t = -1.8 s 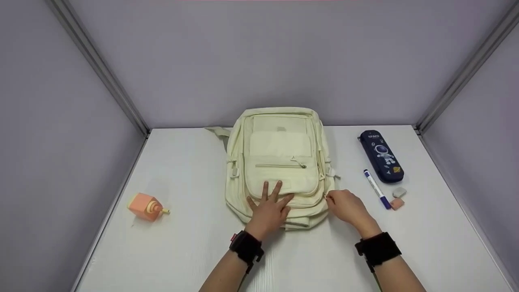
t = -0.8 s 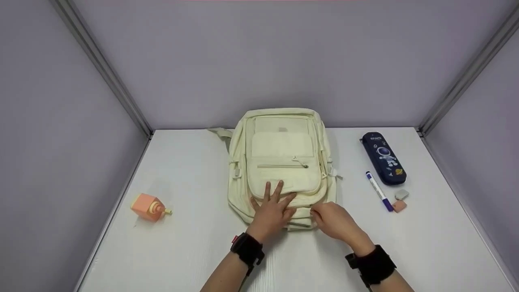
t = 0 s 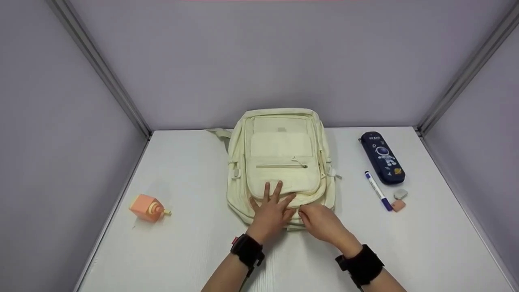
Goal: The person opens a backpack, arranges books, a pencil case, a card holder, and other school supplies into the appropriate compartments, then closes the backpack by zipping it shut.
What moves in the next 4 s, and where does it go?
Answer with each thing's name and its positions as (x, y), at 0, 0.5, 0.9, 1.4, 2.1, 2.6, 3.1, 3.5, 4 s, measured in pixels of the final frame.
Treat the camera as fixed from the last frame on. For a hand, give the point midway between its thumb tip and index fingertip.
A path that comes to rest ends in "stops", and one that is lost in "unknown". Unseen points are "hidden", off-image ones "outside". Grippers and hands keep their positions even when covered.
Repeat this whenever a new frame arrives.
left hand: (294, 202) (295, 206) (298, 210) (298, 211) (284, 212) (261, 212) (248, 209) (249, 207) (252, 207)
right hand: (299, 216) (299, 217) (302, 210) (305, 206) (308, 207) (308, 208) (308, 207) (309, 208) (281, 207)

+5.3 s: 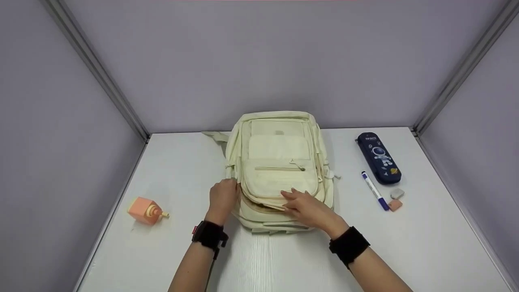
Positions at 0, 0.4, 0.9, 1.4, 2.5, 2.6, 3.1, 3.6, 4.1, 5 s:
left hand: (234, 188) (233, 176) (233, 165) (234, 164) (269, 186) (268, 186) (263, 184) (261, 181) (262, 173) (250, 164)
right hand: (282, 211) (284, 211) (287, 212) (286, 208) (288, 185) (287, 184) (289, 186) (303, 185) (314, 171) (321, 148)

